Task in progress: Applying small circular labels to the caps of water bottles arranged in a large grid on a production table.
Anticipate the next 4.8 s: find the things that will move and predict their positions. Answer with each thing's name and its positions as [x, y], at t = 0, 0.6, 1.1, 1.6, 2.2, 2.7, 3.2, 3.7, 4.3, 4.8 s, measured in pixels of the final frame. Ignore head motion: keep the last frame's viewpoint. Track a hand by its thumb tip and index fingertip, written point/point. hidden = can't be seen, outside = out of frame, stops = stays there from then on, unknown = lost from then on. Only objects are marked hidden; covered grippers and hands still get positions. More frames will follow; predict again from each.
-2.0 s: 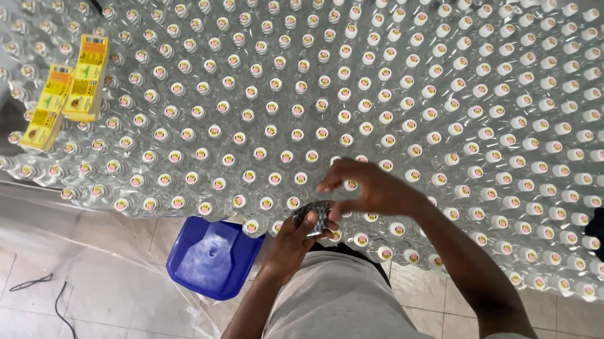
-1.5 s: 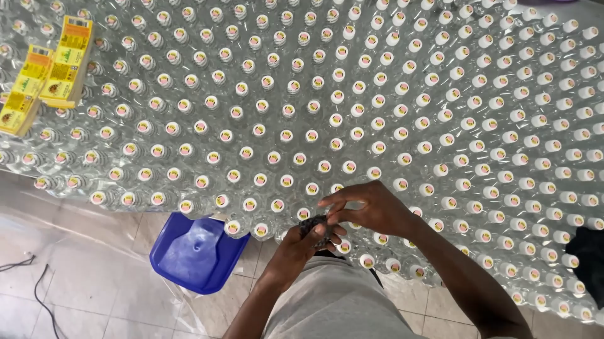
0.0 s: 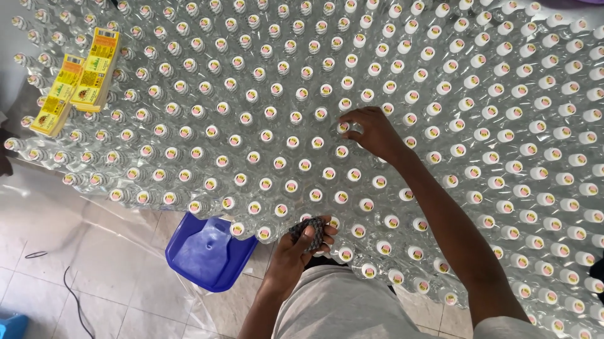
bundle of dark patterned plastic cap labels: [311, 233] [316, 227] [327, 229] [303, 232] [304, 231] [302, 229] [303, 228] [309, 219] [323, 226] [301, 227]
left hand: [310, 228]/[328, 220] [317, 222]/[333, 215] [334, 222]/[350, 223] [303, 226]/[320, 218] [304, 225]/[320, 217] [303, 223]/[320, 215] [303, 222]/[319, 215] [307, 213]/[325, 204] [326, 220]/[343, 220] [294, 218]/[314, 209]
right hand: [342, 138]/[339, 123] [347, 140]/[342, 125] [339, 217]/[331, 204] [347, 87]/[342, 78] [343, 99]/[343, 91] [344, 117]/[347, 113] [346, 119]/[345, 92] [339, 134]/[338, 121] [334, 212]/[325, 198] [365, 106]/[359, 98]

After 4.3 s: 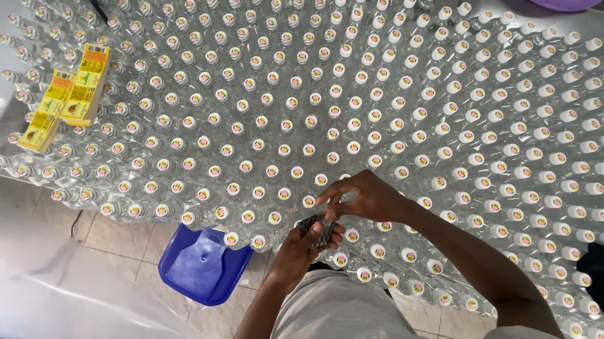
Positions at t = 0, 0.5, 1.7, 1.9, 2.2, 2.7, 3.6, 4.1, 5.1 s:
bundle of dark patterned plastic cap labels: [316, 230] [295, 231] [322, 225] [320, 226] [303, 227] [292, 230] [300, 229] [315, 226] [297, 222]
left hand: [319, 224]/[336, 222] [287, 222]/[307, 214] [324, 221]/[343, 217] [321, 223]/[339, 223] [302, 221]/[321, 214] [288, 224]/[306, 215] [297, 222]/[315, 215] [316, 222]/[333, 218] [290, 213]/[308, 203]
right hand: [327, 215]/[317, 201] [353, 111]/[347, 104] [329, 219]/[323, 208] [331, 220]/[322, 203] [330, 144]/[329, 144] [332, 85]/[329, 80] [341, 97]/[329, 81] [323, 220]/[311, 208] [351, 119]/[344, 110]

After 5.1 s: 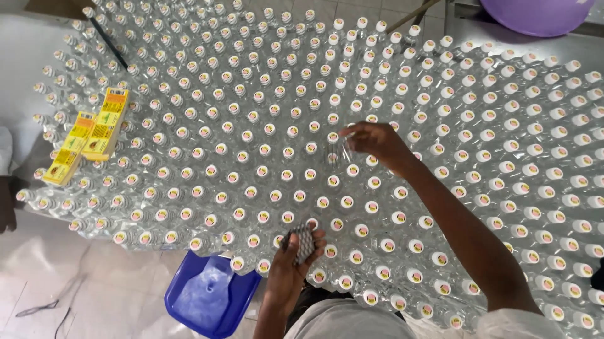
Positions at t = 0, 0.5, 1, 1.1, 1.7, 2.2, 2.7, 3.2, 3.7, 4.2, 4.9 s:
bundle of dark patterned plastic cap labels: [301, 244] [321, 231] [305, 248] [304, 248] [309, 243] [305, 248] [309, 248] [303, 258] [302, 259] [300, 268] [261, 333]
left hand: [293, 235]/[311, 224] [317, 224]/[335, 223] [305, 243]/[318, 232] [304, 244]/[317, 232] [307, 240]/[321, 228] [307, 245]/[321, 231] [299, 243]/[323, 232] [291, 252]/[315, 240] [295, 250]/[318, 243] [298, 260]/[319, 258] [253, 331]/[272, 306]
right hand: [347, 144]/[341, 136] [338, 205]/[327, 196] [351, 114]/[347, 110] [351, 119]/[347, 115] [354, 135]/[347, 118] [353, 137]/[343, 126] [355, 138]/[347, 130] [355, 138]/[345, 129] [310, 255]/[302, 234] [312, 250]/[303, 239] [330, 90]/[322, 88]

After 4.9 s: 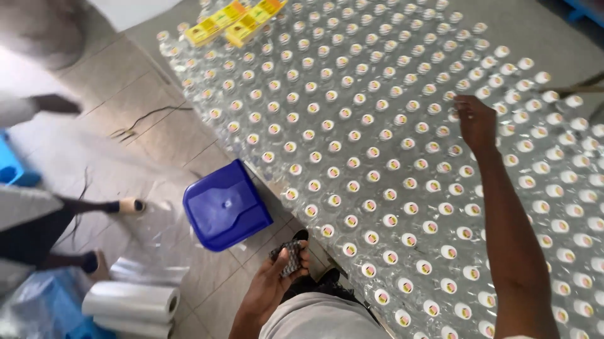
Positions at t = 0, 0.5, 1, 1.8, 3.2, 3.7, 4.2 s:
bundle of dark patterned plastic cap labels: [287, 257] [283, 288] [279, 293] [271, 281] [297, 219] [364, 219] [362, 218]
left hand: [285, 251]/[305, 244] [279, 282]/[300, 270] [274, 286]/[293, 273] [265, 274]/[286, 263] [294, 212]/[314, 213] [369, 213]/[384, 231] [366, 211]/[381, 220]

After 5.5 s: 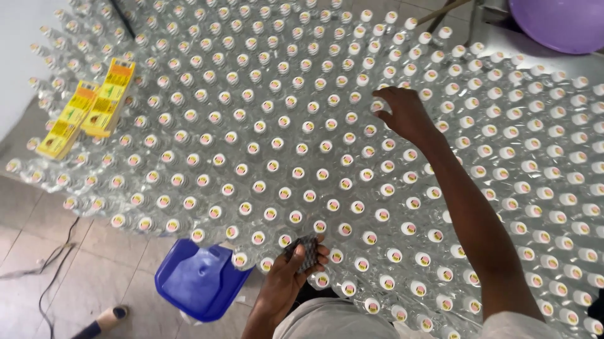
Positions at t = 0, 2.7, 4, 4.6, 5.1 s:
bundle of dark patterned plastic cap labels: [302, 253] [279, 283] [319, 258] [302, 262] [301, 259]
left hand: [300, 246]/[319, 238] [274, 280]/[292, 259] [319, 252]/[337, 244] [297, 256]/[314, 248] [299, 253]/[317, 244]
right hand: [375, 113]/[373, 94] [370, 78]/[362, 61] [393, 104]/[393, 96] [381, 84]/[382, 78] [385, 95]/[384, 74]

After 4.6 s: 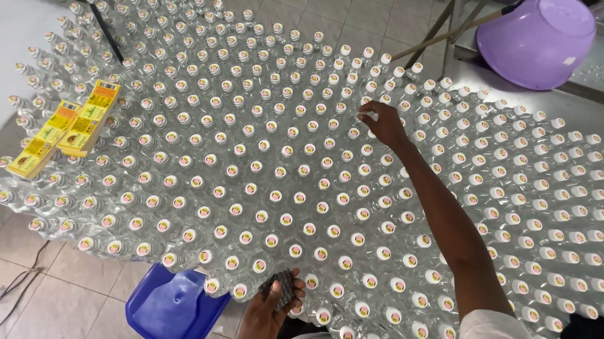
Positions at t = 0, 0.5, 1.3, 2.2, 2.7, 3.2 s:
bundle of dark patterned plastic cap labels: [279, 288] [278, 285] [324, 334] hidden hidden [253, 241]
left hand: [274, 282]/[292, 274] [276, 279]/[294, 270] [330, 331]/[347, 332] unknown
right hand: [358, 115]/[360, 110] [362, 125]/[361, 106] [342, 338]/[339, 323] [373, 85]/[371, 76] [362, 98]/[366, 93] [366, 108]/[363, 86]

